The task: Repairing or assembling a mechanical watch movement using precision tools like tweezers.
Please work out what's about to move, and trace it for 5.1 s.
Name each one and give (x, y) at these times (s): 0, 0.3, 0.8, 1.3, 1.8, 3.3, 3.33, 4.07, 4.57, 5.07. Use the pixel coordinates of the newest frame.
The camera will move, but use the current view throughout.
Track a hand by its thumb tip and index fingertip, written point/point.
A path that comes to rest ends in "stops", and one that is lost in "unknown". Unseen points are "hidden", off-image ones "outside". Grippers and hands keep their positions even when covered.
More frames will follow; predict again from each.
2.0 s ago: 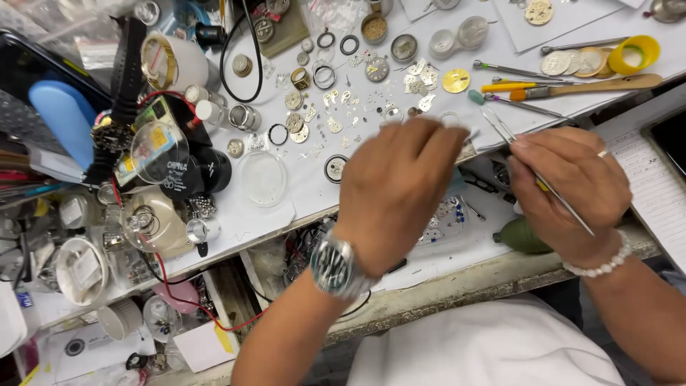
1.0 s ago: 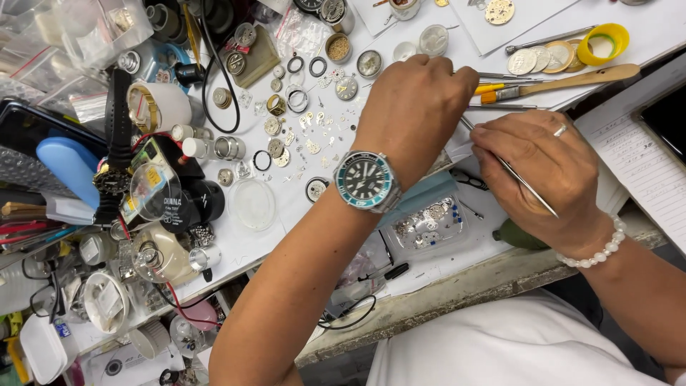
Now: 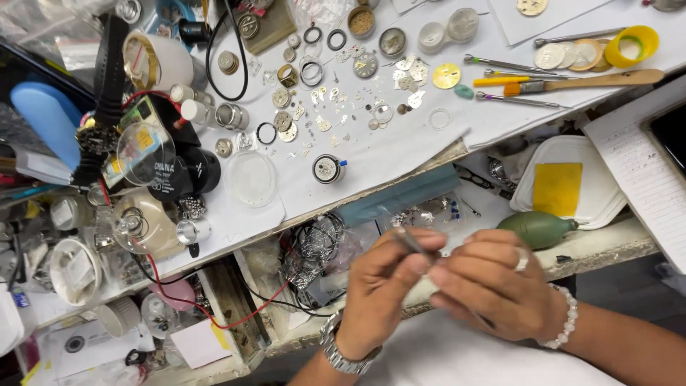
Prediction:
steel tweezers: (442, 273) (328, 298) (256, 315) (265, 288) (300, 274) (367, 205) (365, 211) (307, 250) (300, 251) (291, 258)
yellow-handled oiler pen: (502, 80) (502, 80) (504, 86) (503, 78) (501, 77) (530, 91) (527, 89) (448, 25) (468, 21) (433, 163)
left hand: (423, 261)/(438, 243) (334, 297)/(313, 273) (261, 321)/(257, 300) (286, 266)/(268, 260) (324, 248)/(304, 246) (377, 179)/(373, 175) (375, 185)/(371, 182) (326, 234)/(307, 231) (319, 237)/(299, 235) (309, 240)/(291, 238)
right hand: (433, 301)/(436, 271) (513, 136)/(513, 129) (530, 88)/(518, 76) (501, 71)/(505, 69) (489, 77)/(510, 64) (525, 95)/(538, 87) (519, 92)/(534, 83) (450, 21)/(450, 13) (470, 14)/(477, 7) (436, 179)/(424, 173)

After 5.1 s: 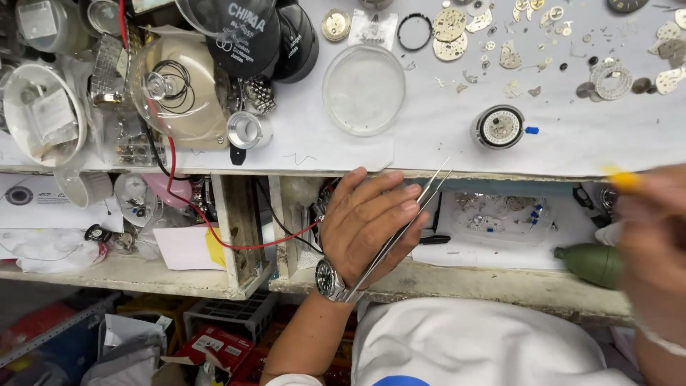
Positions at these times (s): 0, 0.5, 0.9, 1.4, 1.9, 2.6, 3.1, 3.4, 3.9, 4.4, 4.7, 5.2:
yellow-handled oiler pen: (624, 179) (495, 168) (484, 155) (496, 161) (490, 164) (488, 160) stops
left hand: (425, 214)/(416, 209) (430, 205)/(420, 202) (426, 202)/(418, 199) stops
right hand: (601, 195)/(610, 187) (505, 170)/(510, 174) (500, 158)/(498, 163) (513, 158)/(512, 162) (513, 157)/(506, 168) (513, 151)/(501, 168) (508, 157)/(495, 170) (507, 153)/(497, 169) stops

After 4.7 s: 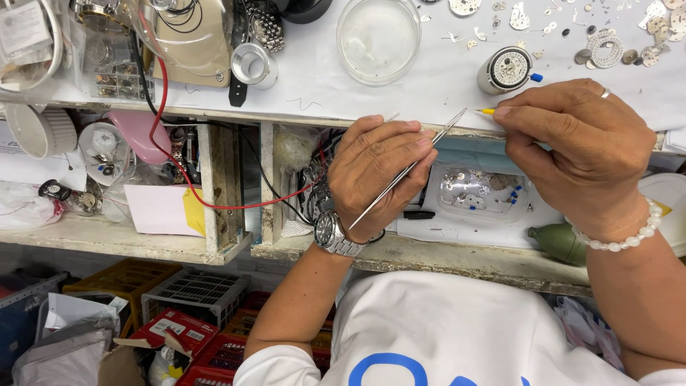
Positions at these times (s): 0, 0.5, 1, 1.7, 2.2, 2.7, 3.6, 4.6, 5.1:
steel tweezers: (407, 168) (408, 168) (408, 169) (408, 169) (408, 169) (408, 168) (405, 181) (588, 249) (573, 218)
yellow-handled oiler pen: (489, 112) (489, 112) (489, 111) (488, 111) (488, 111) (488, 111) (648, 128) hidden hidden
left hand: (431, 146)/(426, 146) (432, 147)/(427, 147) (431, 146)/(426, 146) (431, 147)/(427, 147) (431, 146)/(426, 146) (431, 147)/(426, 147) (434, 162)/(427, 154) (526, 260)/(507, 210) (468, 169)/(454, 139)
right hand: (518, 105)/(503, 119) (516, 105)/(502, 117) (518, 104)/(502, 117) (516, 104)/(502, 117) (518, 104)/(502, 117) (517, 104)/(504, 117) (626, 116)/(643, 129) (576, 248)/(542, 213) (682, 224)/(591, 203)

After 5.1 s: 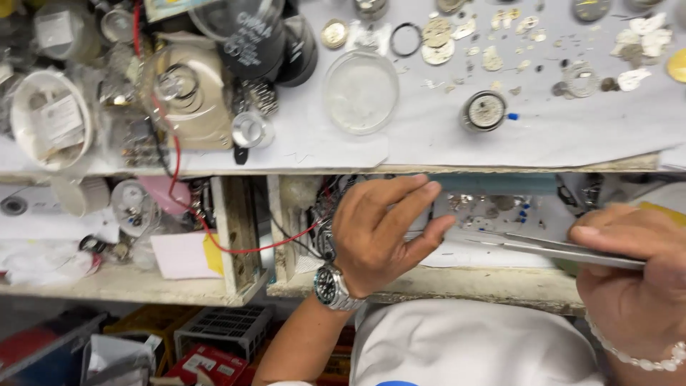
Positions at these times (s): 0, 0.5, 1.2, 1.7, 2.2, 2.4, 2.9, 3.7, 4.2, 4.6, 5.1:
steel tweezers: (568, 250) (632, 223) (591, 206) (586, 202) (587, 202) (590, 203) (589, 202) (591, 203) (591, 202) (592, 203) (531, 224)
left hand: (453, 213)/(434, 188) (467, 206)/(456, 185) (463, 203)/(455, 185) stops
right hand: (675, 256)/(586, 232) (599, 212)/(631, 188) (570, 184)/(588, 184) (568, 174)/(578, 178) (571, 176)/(576, 176) (573, 176)/(580, 178) (570, 177)/(580, 179) (570, 178)/(583, 180) (573, 176)/(581, 179) (580, 172)/(582, 179) (507, 201)/(514, 203)

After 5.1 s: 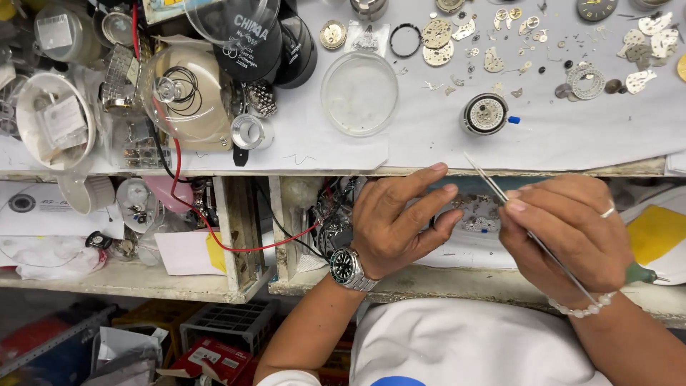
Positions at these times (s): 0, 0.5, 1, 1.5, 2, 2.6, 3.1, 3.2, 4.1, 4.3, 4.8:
steel tweezers: (531, 228) (518, 220) (518, 221) (516, 221) stops
left hand: (460, 205)/(453, 188) (460, 205)/(453, 188) (474, 218)/(469, 191) (474, 215)/(469, 192) (476, 214)/(469, 191) (474, 214)/(467, 191) (474, 214)/(466, 191) (473, 214)/(467, 192) (472, 212)/(466, 191) stops
right hand: (507, 205)/(514, 208) (497, 197)/(500, 201) (501, 196)/(501, 204) (500, 196)/(501, 203) (499, 198)/(501, 203) (495, 201)/(499, 202) (494, 199)/(497, 202) (494, 199)/(497, 201) (495, 199)/(498, 204) (496, 199)/(498, 203) (498, 203)/(492, 206)

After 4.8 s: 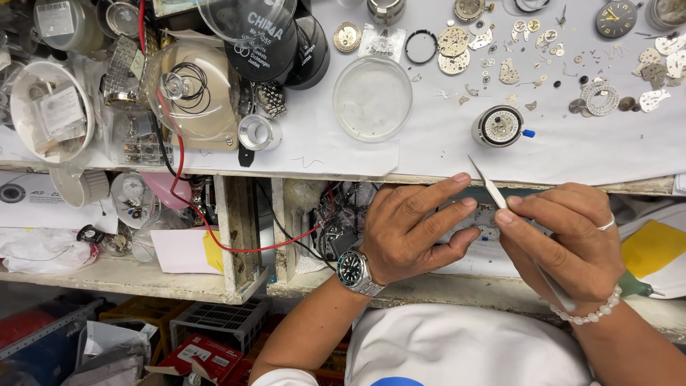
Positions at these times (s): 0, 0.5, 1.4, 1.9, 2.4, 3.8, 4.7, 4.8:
steel tweezers: (521, 233) (546, 241) (523, 233) (544, 234) (531, 238) (538, 245) (570, 260) (569, 258)
left hand: (478, 224)/(472, 204) (480, 224)/(472, 204) (483, 223)/(480, 200) (484, 223)/(480, 199) (480, 225)/(475, 204) (479, 224)/(494, 163) (445, 190)/(445, 153) (429, 183)/(430, 149)
right hand: (507, 214)/(502, 217) (518, 225)/(532, 222) (504, 214)/(516, 216) (523, 213)/(534, 216) (507, 221)/(522, 215) (498, 229)/(531, 219) (532, 240)/(558, 233) (530, 239)/(557, 233)

